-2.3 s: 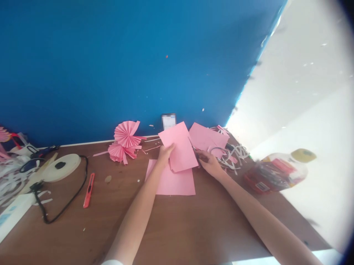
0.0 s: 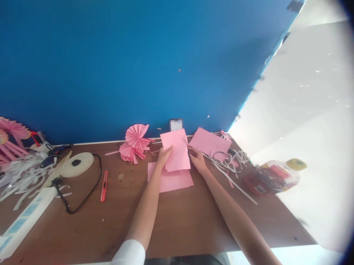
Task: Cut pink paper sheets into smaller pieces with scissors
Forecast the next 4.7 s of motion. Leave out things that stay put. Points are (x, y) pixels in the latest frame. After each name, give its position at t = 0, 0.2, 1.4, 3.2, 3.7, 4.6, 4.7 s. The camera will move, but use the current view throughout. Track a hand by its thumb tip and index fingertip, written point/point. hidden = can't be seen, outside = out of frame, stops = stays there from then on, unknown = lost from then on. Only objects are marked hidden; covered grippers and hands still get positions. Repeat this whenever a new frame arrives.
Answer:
pink paper sheet: (176, 150) (176, 150) (176, 151) (171, 145) (175, 149) (225, 137) (227, 139)
black-handled scissors: (190, 148) (189, 149) (190, 148) (205, 141) (190, 142) (238, 139) (238, 136)
left hand: (174, 147)/(173, 145) (174, 147)/(173, 145) (175, 148)/(173, 146) (165, 144)/(163, 141) (171, 147)/(167, 141) (155, 143)/(159, 141) (154, 144)/(157, 140)
right hand: (188, 153)/(185, 149) (188, 153)/(185, 148) (188, 152)/(186, 148) (202, 143)/(204, 140) (187, 147)/(189, 142) (235, 141)/(238, 139) (235, 141)/(242, 134)

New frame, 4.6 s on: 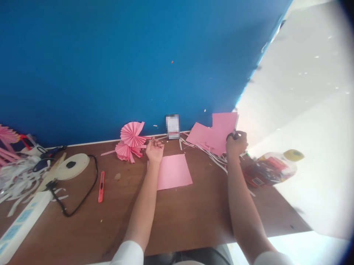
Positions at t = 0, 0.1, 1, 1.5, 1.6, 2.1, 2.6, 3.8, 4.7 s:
pink paper sheet: (222, 131) (223, 133) (220, 143) stops
pink paper sheet: (170, 172) (170, 172) (170, 172) (170, 172) (170, 172) (170, 173) (170, 171) (171, 167) (171, 165)
black-handled scissors: (235, 132) (235, 129) (188, 148) (193, 154) stops
left hand: (151, 141)/(155, 138) (150, 142)/(153, 138) (150, 139)/(153, 139) (179, 162)/(179, 153) (180, 165)/(180, 155) (180, 156)/(181, 154) (180, 153)/(182, 153) (181, 147)/(184, 147) (180, 145)/(184, 144)
right hand: (232, 135)/(236, 132) (232, 134)/(239, 128) (195, 154)/(194, 151) (194, 144)/(192, 142) (194, 145)/(192, 145) (196, 138)/(192, 136) (191, 141)/(189, 141) (185, 145)/(185, 148) (186, 144)/(185, 145)

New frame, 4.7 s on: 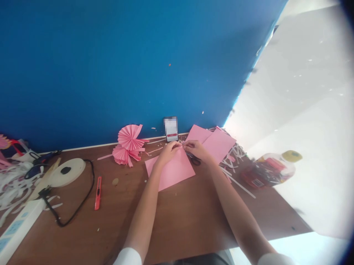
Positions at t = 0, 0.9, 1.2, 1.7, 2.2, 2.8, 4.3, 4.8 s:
pink paper sheet: (170, 169) (173, 167) (171, 167) (173, 169) (179, 165) (181, 164) (184, 167) (183, 167)
small pink paper strip: hidden hidden hidden hidden hidden hidden (176, 144) (171, 150)
left hand: (179, 148)/(182, 146) (183, 148)/(183, 147) (182, 149)/(183, 149) (184, 153)/(185, 152) (164, 158)/(166, 152) (168, 154)/(168, 153) (173, 150)/(175, 148) (170, 150)/(175, 147)
right hand: (185, 147)/(183, 148) (186, 146)/(185, 148) (187, 144)/(185, 146) (187, 150)/(187, 152) (195, 148)/(194, 150) (207, 136)/(205, 129) (179, 148)/(176, 145) (174, 151)/(174, 155)

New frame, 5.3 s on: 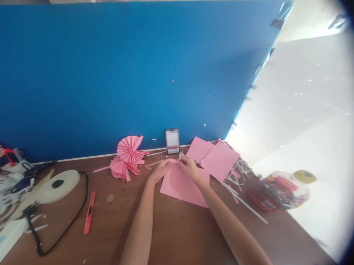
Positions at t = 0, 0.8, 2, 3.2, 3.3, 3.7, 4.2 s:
right hand: (179, 162)/(176, 163) (178, 162)/(175, 163) (179, 162)/(176, 163) (180, 163)/(179, 164) (181, 164)/(181, 164) (185, 164)/(186, 166) (188, 165)/(188, 167)

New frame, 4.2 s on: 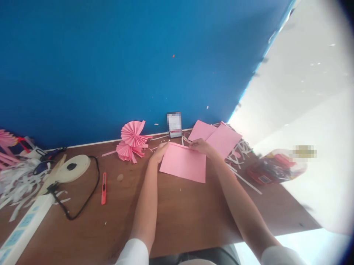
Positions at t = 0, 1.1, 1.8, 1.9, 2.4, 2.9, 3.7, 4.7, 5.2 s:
right hand: (189, 147)/(189, 148) (190, 148)/(190, 150) (193, 151)/(192, 153) (193, 150)/(192, 153) (193, 150)/(192, 150) (192, 147)/(193, 150) (196, 147)/(197, 150) (202, 149)/(201, 151) (201, 148)/(202, 150)

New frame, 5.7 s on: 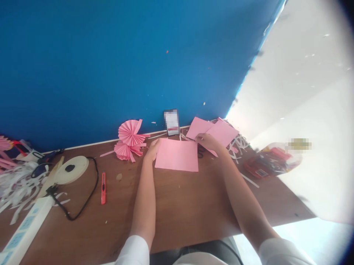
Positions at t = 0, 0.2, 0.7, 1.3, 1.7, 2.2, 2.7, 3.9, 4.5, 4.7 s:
pink paper sheet: (178, 155) (177, 155) (180, 156) (182, 161) (181, 164) (180, 168) (182, 168) (183, 164) (178, 161) (180, 165)
left hand: (162, 139)/(166, 138) (162, 139)/(166, 138) (165, 140)/(169, 140) (170, 143)/(170, 144) (170, 144)/(172, 144) (171, 145)/(172, 145) (170, 145)/(173, 144) (172, 145)/(174, 142) (165, 152)/(166, 153) (166, 158)/(170, 155)
right hand: (198, 139)/(196, 141) (195, 142)/(195, 145) (196, 133)/(195, 139) (187, 147)/(189, 150) (181, 147)/(182, 148) (179, 149)/(179, 150) (181, 150)/(182, 152) (189, 148)/(185, 151) (194, 139)/(193, 141) (190, 139)/(189, 140)

